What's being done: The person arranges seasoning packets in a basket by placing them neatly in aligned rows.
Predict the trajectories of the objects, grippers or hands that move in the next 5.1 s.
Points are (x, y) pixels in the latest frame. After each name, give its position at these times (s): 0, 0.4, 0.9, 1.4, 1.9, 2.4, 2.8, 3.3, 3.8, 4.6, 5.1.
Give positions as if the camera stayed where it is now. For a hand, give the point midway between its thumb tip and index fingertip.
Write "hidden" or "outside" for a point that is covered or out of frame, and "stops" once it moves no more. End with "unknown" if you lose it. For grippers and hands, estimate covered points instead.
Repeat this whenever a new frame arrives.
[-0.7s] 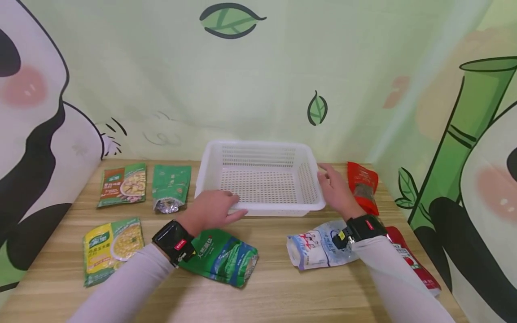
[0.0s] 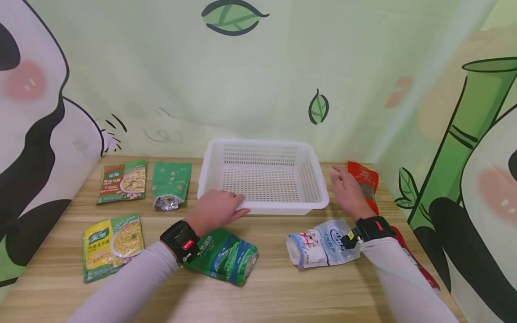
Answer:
red dried chili pouch: (366, 186) (366, 186) (361, 181) (361, 181) (359, 181) (359, 180) (358, 180) (357, 178) (351, 174) (323, 170) (307, 172)
right hand: (324, 168) (328, 176) (347, 185) (349, 192) (348, 193) (350, 192) (350, 192) (352, 189) (346, 186) (322, 185) (308, 190)

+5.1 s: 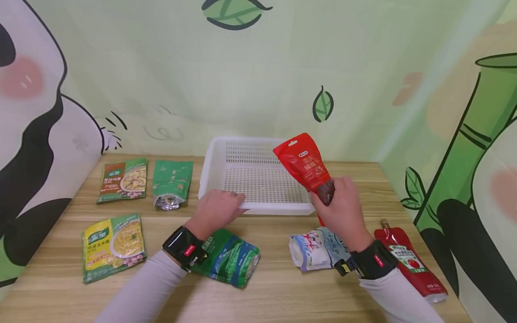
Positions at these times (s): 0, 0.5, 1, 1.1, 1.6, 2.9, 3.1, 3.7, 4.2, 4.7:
red dried chili pouch: (312, 173) (292, 176) (284, 177) (281, 178) (275, 181) (260, 187) (259, 186) (255, 186) (257, 191) (269, 207)
left hand: (241, 204) (242, 204) (245, 206) (246, 206) (260, 201) (271, 187) (270, 187) (269, 188) (269, 189) (275, 203)
right hand: (311, 190) (296, 193) (289, 196) (287, 196) (282, 197) (273, 204) (273, 204) (269, 206) (267, 211) (276, 198)

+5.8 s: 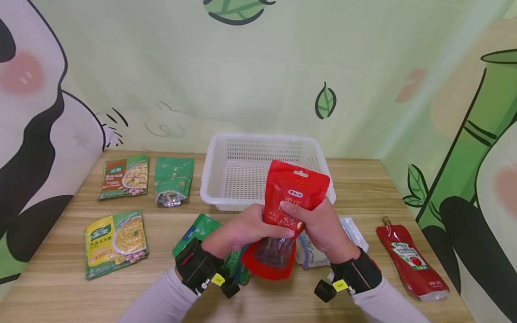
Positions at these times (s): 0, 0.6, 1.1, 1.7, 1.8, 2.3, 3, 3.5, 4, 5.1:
red dried chili pouch: (285, 219) (305, 201) (310, 176) (316, 150) (316, 149) (317, 152) (315, 154) (311, 157) (309, 159) (307, 163)
left hand: (287, 219) (259, 192) (248, 204) stops
right hand: (281, 190) (304, 174) (312, 151) (315, 133) (316, 133) (316, 138) (312, 140) (307, 142) (306, 144) (304, 149)

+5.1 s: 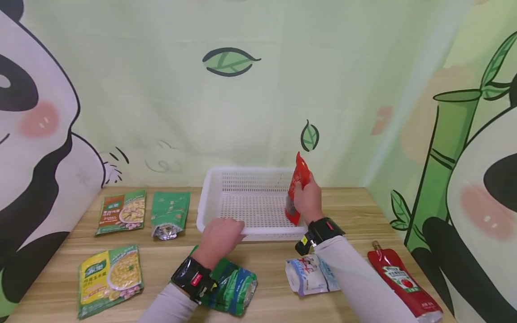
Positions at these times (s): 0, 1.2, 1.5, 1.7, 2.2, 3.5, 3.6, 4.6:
right hand: (293, 176) (290, 179) (290, 179) (290, 180) (289, 180) (293, 183) (295, 183) (298, 257)

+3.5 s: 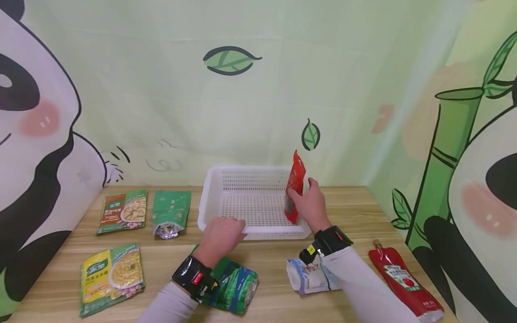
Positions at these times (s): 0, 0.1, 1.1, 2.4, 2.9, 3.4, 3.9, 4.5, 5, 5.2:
white and blue salt pouch: (317, 274) (317, 274) (317, 274) (317, 268) (318, 266) (311, 264) (299, 269) (295, 266) (291, 244) (289, 241)
left hand: (242, 228) (242, 228) (243, 228) (242, 229) (243, 228) (266, 244) (278, 261) (279, 261) (269, 248) (267, 246)
right hand: (294, 182) (296, 183) (299, 256) (305, 263) (304, 262) (298, 261) (290, 265) (285, 260) (289, 249) (300, 245)

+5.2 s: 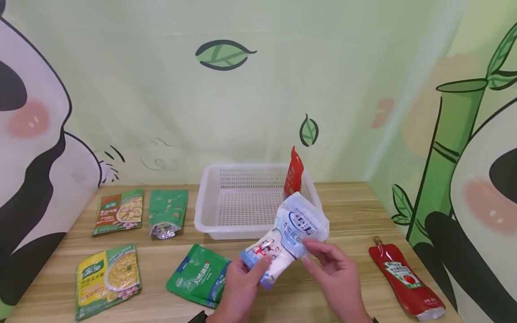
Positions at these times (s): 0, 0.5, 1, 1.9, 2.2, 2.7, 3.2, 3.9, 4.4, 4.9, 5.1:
white and blue salt pouch: (287, 240) (297, 247) (302, 249) (304, 229) (305, 220) (295, 212) (281, 193) (269, 184) stops
left hand: (265, 245) (274, 251) (279, 254) (270, 246) (250, 229) (243, 229) stops
right hand: (299, 244) (299, 232) (294, 232) (299, 214) (299, 207) (289, 199) (275, 184) (265, 176) (263, 174) (268, 179) (269, 179)

